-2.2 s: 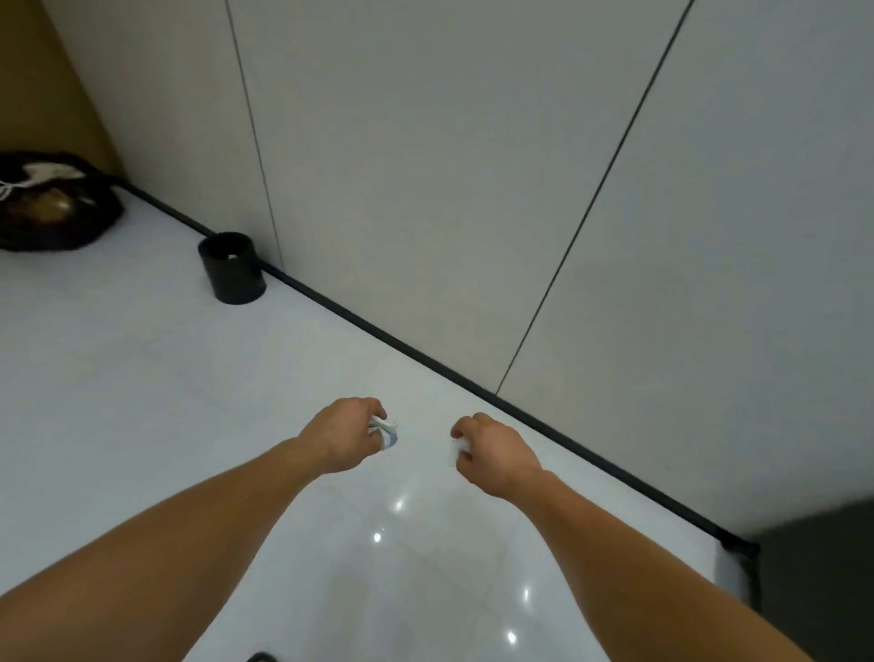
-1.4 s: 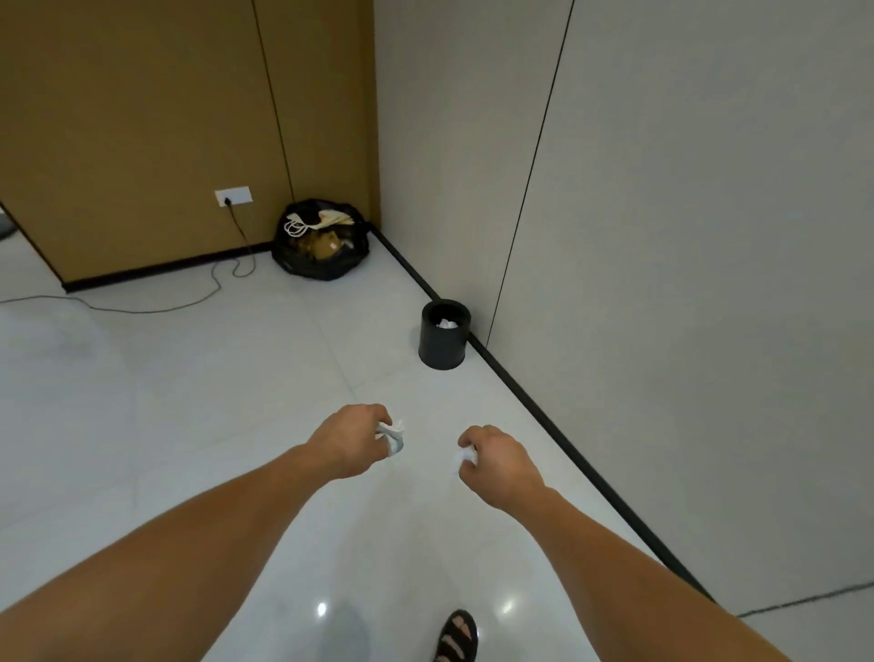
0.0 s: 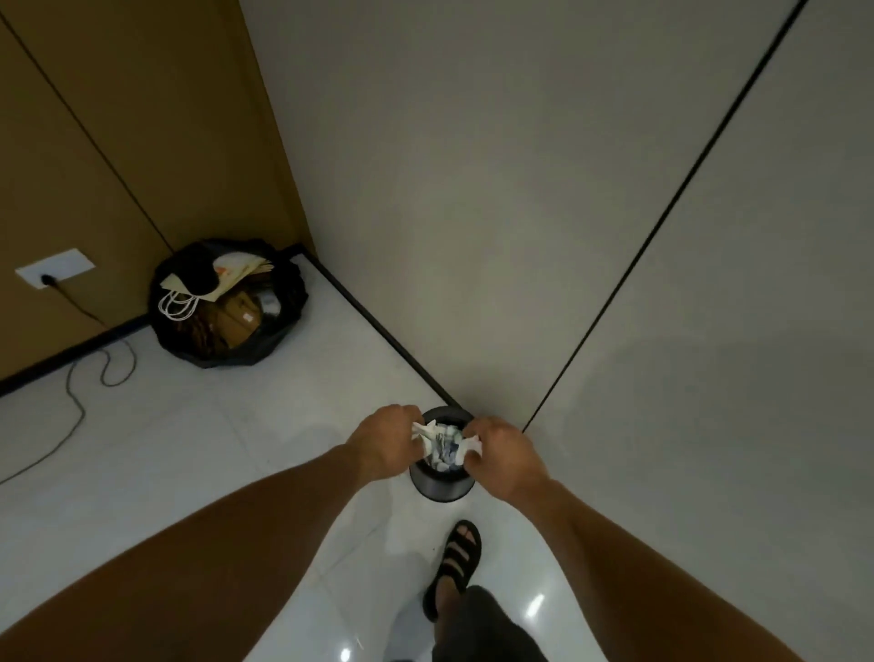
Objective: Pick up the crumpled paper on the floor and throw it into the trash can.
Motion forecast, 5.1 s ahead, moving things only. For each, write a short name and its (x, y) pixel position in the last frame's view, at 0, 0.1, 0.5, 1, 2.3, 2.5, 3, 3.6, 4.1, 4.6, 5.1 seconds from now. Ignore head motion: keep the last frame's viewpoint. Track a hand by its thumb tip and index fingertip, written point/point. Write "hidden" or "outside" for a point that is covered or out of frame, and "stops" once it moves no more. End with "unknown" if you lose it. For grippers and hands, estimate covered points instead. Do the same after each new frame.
crumpled blue-white paper: (423, 435) (428, 416) (438, 411) hidden hidden hidden hidden hidden hidden hidden hidden
crumpled white paper: (470, 446) (469, 427) (457, 420) hidden hidden hidden hidden hidden hidden hidden hidden
left hand: (423, 443)/(418, 428) (428, 420)/(424, 407) (435, 409)/(431, 408) (421, 437)/(415, 414) outside outside unknown
right hand: (470, 450)/(464, 429) (470, 427)/(465, 412) (459, 419)/(459, 414) (449, 445)/(459, 431) outside unknown

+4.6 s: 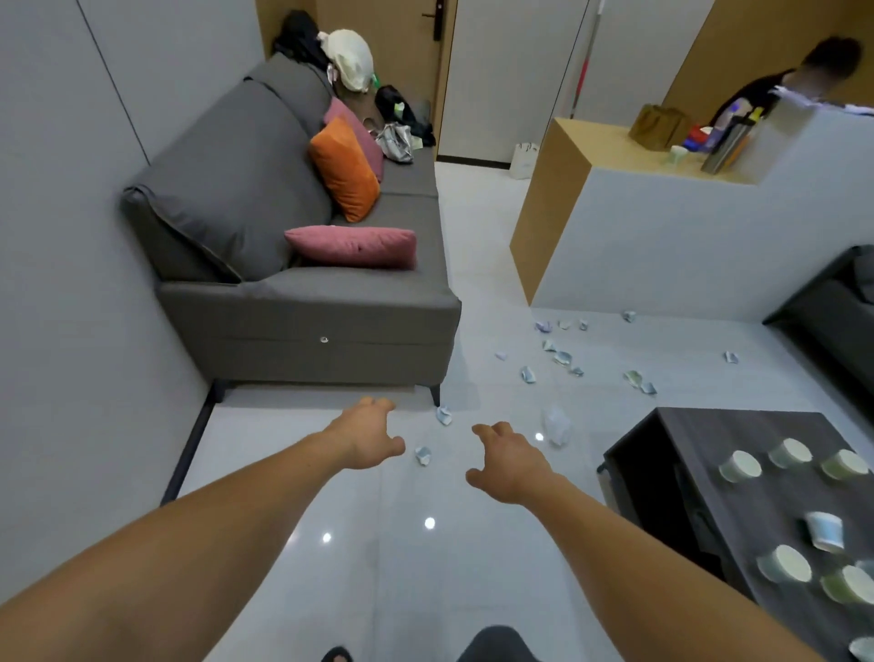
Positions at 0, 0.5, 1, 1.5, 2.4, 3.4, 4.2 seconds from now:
small crumpled blue-white paper: (423, 456) (423, 456) (423, 456) (420, 460) (381, 472) hidden hidden
small lilac paper scrap: hidden hidden (403, 443) (403, 443) (398, 463) (407, 446) (381, 405)
crumpled light blue paper: (444, 416) (444, 416) (444, 416) (444, 416) (444, 416) (444, 416) (404, 408)
left hand: (403, 441)/(390, 401) (417, 366)/(400, 352) (409, 417)/(394, 413) (414, 458)/(403, 453) (390, 475)/(381, 469) (411, 450)/(412, 451) (385, 409)/(383, 410)
right hand: (467, 472)/(475, 426) (460, 385)/(454, 365) (428, 431)/(424, 411) (426, 469)/(419, 452) (400, 465)/(399, 462) (439, 427)/(449, 411) (400, 414)/(401, 398)

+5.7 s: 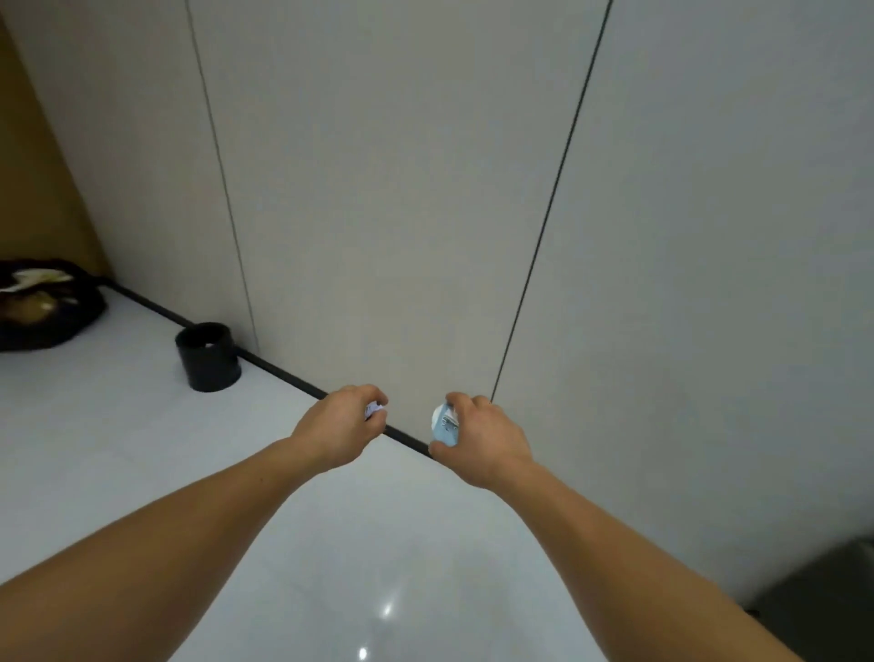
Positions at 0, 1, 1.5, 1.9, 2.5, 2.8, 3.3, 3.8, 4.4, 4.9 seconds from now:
small lilac paper scrap: (374, 410) outside (6, 264) (58, 228) (114, 210) (140, 222) (187, 296) hidden hidden hidden
crumpled light blue paper: (445, 424) (66, 306) (60, 263) (89, 238) (134, 218) (147, 233) (183, 301) hidden hidden hidden
left hand: (385, 404)/(384, 397) outside/(1, 306) (9, 258)/(15, 258) (60, 223)/(68, 224) (114, 208)/(121, 206) (140, 220)/(147, 223) (186, 295)/(195, 296) (194, 325)/(210, 320) (190, 264)/(208, 263) (128, 218)/(158, 216)
right hand: (431, 441)/(448, 393) (57, 324)/(74, 295) (51, 276)/(71, 260) (80, 247)/(103, 235) (126, 225)/(146, 219) (139, 238)/(162, 237) (176, 306)/(194, 307) (190, 333)/(211, 334) (189, 273)/(213, 275) (121, 228)/(144, 234)

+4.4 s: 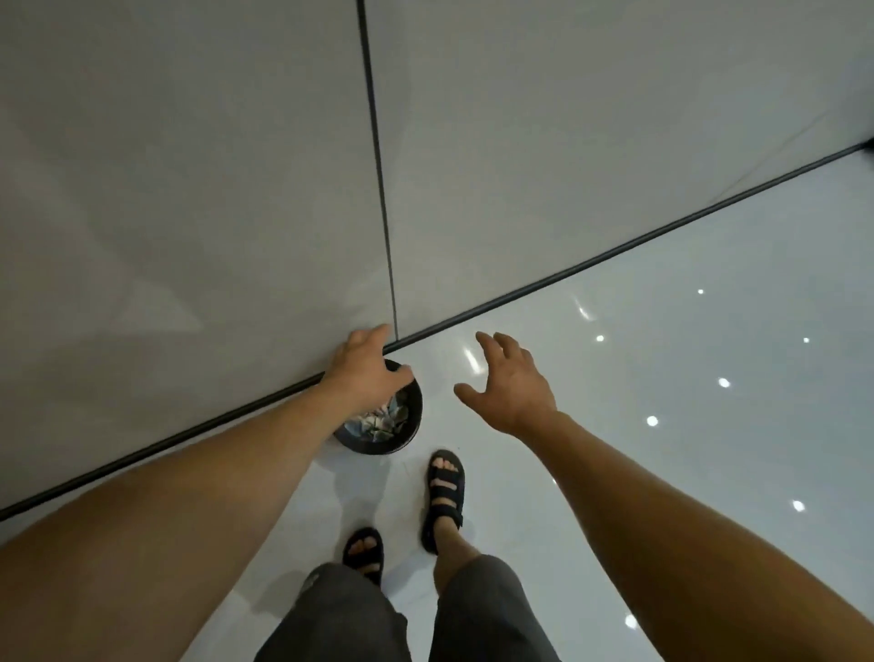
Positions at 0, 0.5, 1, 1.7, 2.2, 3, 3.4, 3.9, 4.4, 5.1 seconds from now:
left hand: (409, 365)/(384, 322) (700, 511)/(695, 375) outside outside outside outside outside outside outside outside
right hand: (456, 380)/(483, 327) (734, 553)/(813, 461) outside outside outside outside outside outside outside outside

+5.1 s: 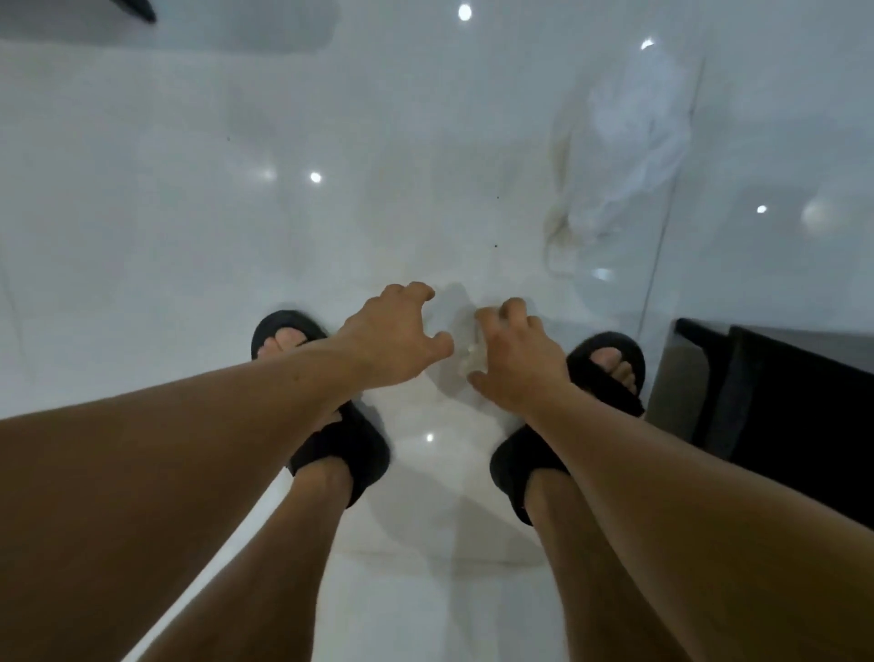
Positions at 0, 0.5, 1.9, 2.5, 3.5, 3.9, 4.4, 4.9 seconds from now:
small white paper wad: (472, 359) (487, 244) hidden hidden hidden hidden hidden hidden
left hand: (451, 333)/(428, 284) (524, 245)/(496, 231) unknown
right hand: (471, 369)/(483, 313) (498, 268)/(506, 247) unknown

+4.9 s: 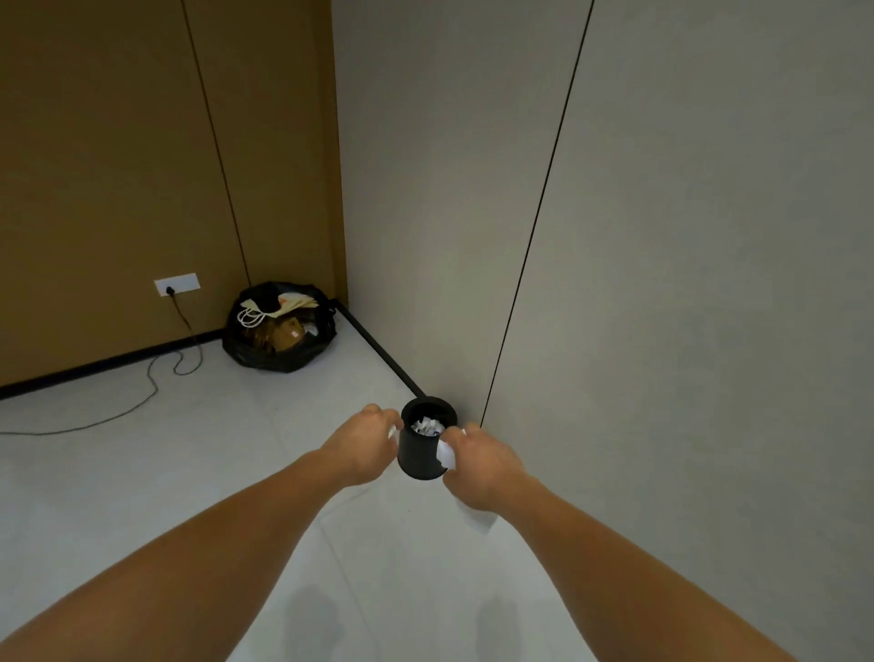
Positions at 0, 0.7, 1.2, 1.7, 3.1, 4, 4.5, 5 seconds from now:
small white paper wad: (393, 433) (415, 318) (424, 359) hidden hidden hidden hidden hidden
large crumpled white tissue: (447, 455) (442, 323) (439, 357) (442, 405) hidden hidden hidden hidden
left hand: (395, 431)/(402, 418) (415, 316)/(419, 314) (424, 357)/(428, 356) (428, 418)/(430, 411) (467, 347)/(483, 335) outside unknown
right hand: (450, 467)/(444, 430) (448, 331)/(441, 309) (437, 360)/(443, 350) (426, 418)/(437, 402) (472, 363)/(496, 353) outside unknown

